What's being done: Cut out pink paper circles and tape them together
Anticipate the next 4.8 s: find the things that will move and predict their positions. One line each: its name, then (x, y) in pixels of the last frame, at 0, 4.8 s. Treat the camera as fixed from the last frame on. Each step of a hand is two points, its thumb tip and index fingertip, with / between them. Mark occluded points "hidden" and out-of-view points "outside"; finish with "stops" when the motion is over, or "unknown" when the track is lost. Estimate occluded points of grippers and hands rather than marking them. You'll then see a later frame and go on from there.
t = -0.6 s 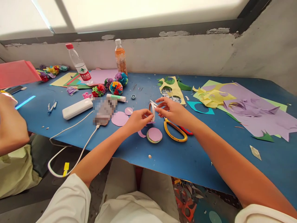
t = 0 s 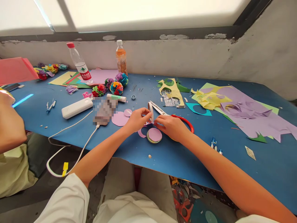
white tape roll: (151, 112) (143, 102)
left hand: (153, 113)/(151, 116) (149, 109)/(146, 108)

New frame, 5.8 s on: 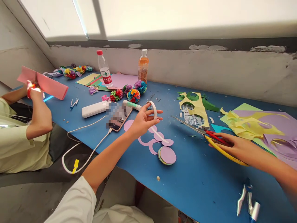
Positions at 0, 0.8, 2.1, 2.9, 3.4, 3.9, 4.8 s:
white tape roll: (152, 110) (161, 115) (162, 119) stops
scissors with red and yellow handles: (209, 136) (208, 146) stops
taped chain of pink paper circles: (159, 136) (157, 142) (193, 137) (184, 125) (191, 145) (198, 135) (196, 138)
left hand: (161, 120)/(154, 103) (161, 124)/(166, 119) (165, 127)/(163, 127) (160, 117)/(158, 115) (173, 141)/(176, 139) stops
right hand: (209, 139)/(208, 137) (170, 143)/(166, 142) (200, 130)/(205, 129) (199, 129)/(206, 123) (178, 141)/(176, 141) (179, 143)/(176, 142) (179, 146)/(173, 145)

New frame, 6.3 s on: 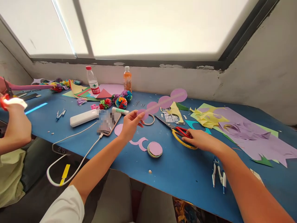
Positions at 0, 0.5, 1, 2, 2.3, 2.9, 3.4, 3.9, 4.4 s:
scissors with red and yellow handles: (176, 131) (172, 129) (165, 138) (161, 136) (161, 137) (163, 139) (164, 142) (172, 135) (175, 135)
taped chain of pink paper circles: (161, 104) (149, 93) (152, 99) (170, 111) (165, 112) (152, 117) (151, 117) (155, 114) (165, 119)
left hand: (145, 112)/(144, 115) (130, 105)/(131, 111) (135, 109)/(135, 115) (150, 117)/(146, 123) (150, 118)/(146, 123) (149, 118)/(145, 122) (151, 122)/(146, 124) (153, 120)/(150, 122) (152, 120)/(151, 120)
right hand: (182, 136)/(187, 139) (167, 140)/(169, 131) (163, 148)/(161, 141) (161, 140)/(157, 143) (162, 141)/(158, 145) (161, 141)/(162, 148) (177, 158)/(165, 151) (179, 144)/(165, 141) (171, 142)/(177, 137)

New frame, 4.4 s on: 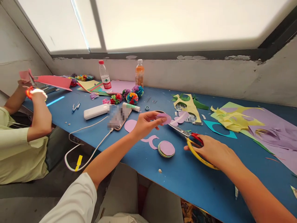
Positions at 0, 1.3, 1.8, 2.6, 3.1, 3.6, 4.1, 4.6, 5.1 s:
small pink paper circle with tape: (164, 119) (178, 136) (176, 146) (174, 150) (174, 150) (174, 149) (175, 152) (175, 153) (181, 146)
left hand: (167, 119)/(165, 120) (177, 139)/(175, 139) (175, 144)/(175, 147) (172, 147)/(173, 150) (173, 148)/(173, 151) (173, 147)/(175, 150) (173, 147)/(175, 151) (174, 149)/(175, 152) (179, 144)/(176, 146)
right hand: (186, 144)/(193, 140) (181, 139)/(178, 135) (179, 143)/(174, 142) (177, 145)/(175, 148) (177, 145)/(174, 146) (178, 146)/(174, 146) (179, 147)/(176, 150) (180, 147)/(177, 151) (182, 144)/(182, 136)

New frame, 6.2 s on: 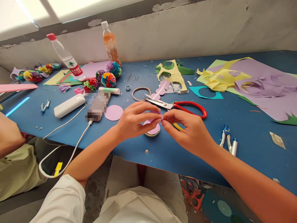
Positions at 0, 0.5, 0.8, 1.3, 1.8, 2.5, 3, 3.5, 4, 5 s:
scissors with red and yellow handles: (175, 107) (175, 107) (175, 107) (175, 107) (175, 107) (175, 107) (175, 107) (175, 107) (168, 110) (172, 101)
taped chain of pink paper circles: (161, 90) (161, 90) (161, 90) (161, 90) (161, 90) (161, 90) (161, 90) (161, 90) (161, 90) (162, 81)
small pink paper circle with tape: (159, 118) (159, 118) (159, 123) (159, 124) (159, 116) (159, 111) (159, 116) stops
small white tape backing strip: hidden hidden hidden hidden (154, 114) (144, 115) (147, 116) stops
left hand: (158, 117)/(160, 117) (160, 120)/(161, 121) (160, 122)/(160, 122) (160, 122)/(160, 122) (154, 113)/(153, 116) (136, 101)/(136, 108) (127, 101)/(129, 99) (132, 103)/(136, 102) (133, 101)/(135, 103) (133, 103)/(134, 104)
right hand: (162, 120)/(161, 121) (163, 121)/(159, 124) (163, 123)/(159, 125) (164, 122)/(160, 124) (163, 119)/(161, 120) (164, 110)/(166, 112) (164, 113)/(161, 111) (173, 106)/(170, 106) (170, 106)/(169, 107) (172, 115)/(178, 103)

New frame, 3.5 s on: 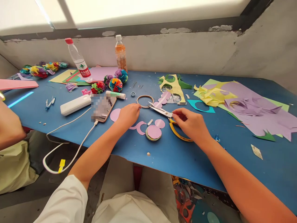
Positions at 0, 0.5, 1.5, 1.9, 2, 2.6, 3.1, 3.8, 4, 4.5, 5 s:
white tape roll: (145, 101) (145, 101) (145, 101) (145, 101) (145, 101) (145, 101) (145, 101) (129, 103) (141, 100) (151, 107) (148, 109)
scissors with red and yellow handles: (173, 117) (172, 118) (175, 112) (187, 110) (187, 108) (181, 120) (194, 119) (191, 109) (190, 106) (185, 108) (190, 106)
taped chain of pink paper circles: (163, 100) (163, 100) (166, 92) (164, 98) (162, 103) (155, 106) (145, 98) (151, 107) stops
left hand: (137, 109)/(140, 108) (138, 107)/(139, 109) (138, 109)/(138, 109) (136, 109)/(140, 106) (136, 109)/(140, 107) (156, 110)/(154, 97) (147, 104)/(153, 103) (135, 110)/(139, 106) (140, 102)/(146, 101) (148, 104)/(153, 102) (147, 106)/(148, 104)
right hand: (174, 115)/(171, 115) (171, 116)/(170, 115) (173, 123)/(178, 113) (220, 111)/(182, 123) (229, 100)/(183, 123) (233, 113)/(181, 138) (262, 117)/(187, 137) (196, 112)/(180, 114) (196, 110)/(181, 112) (178, 116)/(178, 113) (203, 103)/(183, 115)

